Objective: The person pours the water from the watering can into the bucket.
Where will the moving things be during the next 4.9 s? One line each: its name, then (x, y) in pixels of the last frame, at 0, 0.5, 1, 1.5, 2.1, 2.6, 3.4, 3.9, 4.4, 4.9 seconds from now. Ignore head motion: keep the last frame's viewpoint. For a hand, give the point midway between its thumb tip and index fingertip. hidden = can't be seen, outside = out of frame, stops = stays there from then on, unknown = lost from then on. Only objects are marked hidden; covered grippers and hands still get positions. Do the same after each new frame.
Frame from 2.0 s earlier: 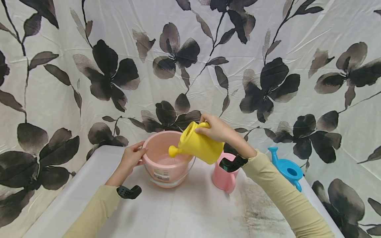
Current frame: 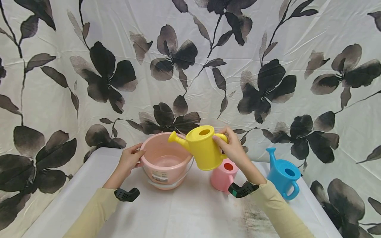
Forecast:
yellow watering can: (204, 147) (209, 150) (223, 151) (245, 154) (261, 164) (258, 170) (255, 174) stops
right hand: (210, 137) (218, 145) (234, 150) (258, 156) (271, 165) (265, 170) (260, 172) (259, 175) (261, 178) (268, 176)

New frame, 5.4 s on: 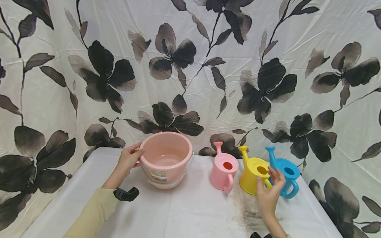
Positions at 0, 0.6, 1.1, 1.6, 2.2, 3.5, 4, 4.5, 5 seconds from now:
pink watering can: (224, 172) (224, 172) (224, 172) (225, 172) (227, 173) (228, 174) (230, 171) (227, 165) (217, 162)
right hand: (260, 171) (231, 173) (225, 175) (228, 174) (229, 174) (234, 174) (239, 169) (236, 162) (226, 156)

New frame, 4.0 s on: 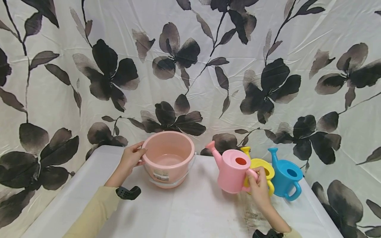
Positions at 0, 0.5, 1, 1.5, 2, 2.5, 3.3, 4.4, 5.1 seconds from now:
pink watering can: (233, 171) (229, 166) (220, 162) (214, 156) (211, 152) (210, 150) (208, 150) stops
right hand: (242, 170) (238, 163) (228, 156) (222, 147) (217, 140) (215, 137) (212, 137) stops

